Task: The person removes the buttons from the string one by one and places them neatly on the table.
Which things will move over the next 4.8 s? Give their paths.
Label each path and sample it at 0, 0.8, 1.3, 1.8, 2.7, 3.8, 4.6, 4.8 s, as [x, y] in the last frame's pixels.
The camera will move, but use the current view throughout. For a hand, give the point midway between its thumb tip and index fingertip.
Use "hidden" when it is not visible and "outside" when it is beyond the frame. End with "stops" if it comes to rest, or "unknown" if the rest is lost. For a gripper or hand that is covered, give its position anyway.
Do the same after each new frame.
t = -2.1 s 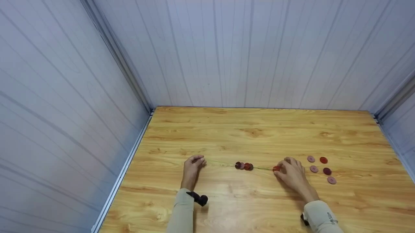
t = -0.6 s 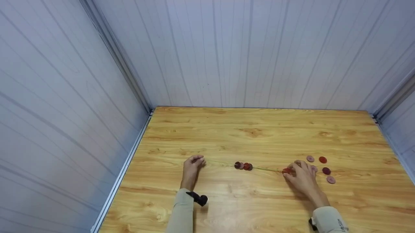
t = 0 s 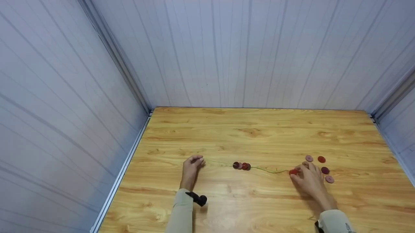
red button: [293, 172] [307, 174] [315, 176] [315, 176] hidden [315, 177] stops
right hand: [291, 171] [304, 172] [311, 176] [313, 175] [299, 165] [270, 161] [255, 162] [252, 163]

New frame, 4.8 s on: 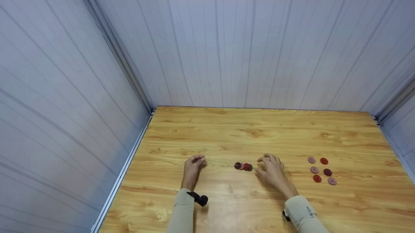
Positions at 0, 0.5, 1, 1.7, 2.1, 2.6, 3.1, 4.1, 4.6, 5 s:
gray button: [250, 168] [250, 168] [250, 167] [251, 166] [251, 166] [253, 166] [256, 167] [262, 166] [266, 166] [268, 166]
right hand: [254, 164] [249, 164] [247, 166] [246, 166] [248, 166] [250, 166] [252, 166] [259, 166] [263, 166] [265, 166]

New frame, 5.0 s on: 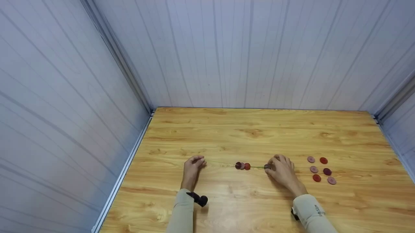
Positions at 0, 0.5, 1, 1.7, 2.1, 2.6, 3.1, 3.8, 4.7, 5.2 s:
gray button: [267, 166] [271, 167] [274, 167] [278, 167] [281, 167] [284, 168] [287, 168] [291, 168] [299, 169] [308, 171]
right hand: [264, 166] [268, 167] [271, 166] [276, 166] [278, 167] [281, 167] [285, 167] [288, 168] [297, 168] [305, 170]

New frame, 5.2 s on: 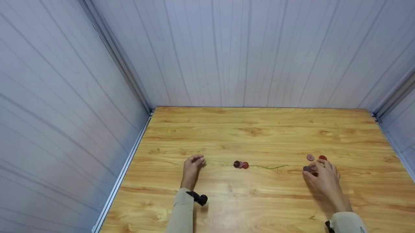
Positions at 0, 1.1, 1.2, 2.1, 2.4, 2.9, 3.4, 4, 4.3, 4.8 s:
gray button: [307, 169] [328, 181] [329, 182] [334, 187] stops
right hand: [304, 168] [324, 178] [325, 179] [330, 184] [331, 183] [331, 184] [331, 182] [317, 169] [304, 164] [285, 160]

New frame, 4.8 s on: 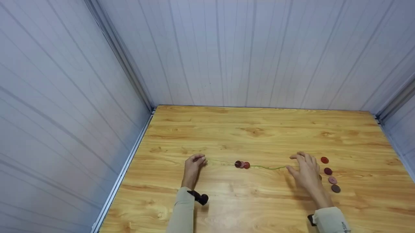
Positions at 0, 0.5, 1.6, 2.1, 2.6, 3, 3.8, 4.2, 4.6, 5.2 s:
red button: [246, 165] [246, 165] [246, 165] [246, 165] [247, 165] [247, 165] [249, 165] [252, 166] [254, 166] [259, 165]
right hand: [286, 161] [270, 161] [249, 163] [246, 163] [244, 164] [244, 165] [247, 165] [250, 165] [253, 165] [256, 165]

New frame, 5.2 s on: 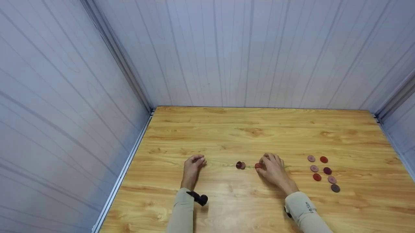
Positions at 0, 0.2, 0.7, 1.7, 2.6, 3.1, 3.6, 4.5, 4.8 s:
red button: [258, 166] [259, 166] [263, 165] [270, 165] [276, 165] [280, 165] [284, 165] [290, 165] [292, 166]
right hand: [256, 166] [257, 165] [261, 165] [268, 165] [275, 165] [278, 165] [283, 165] [288, 165] [291, 165]

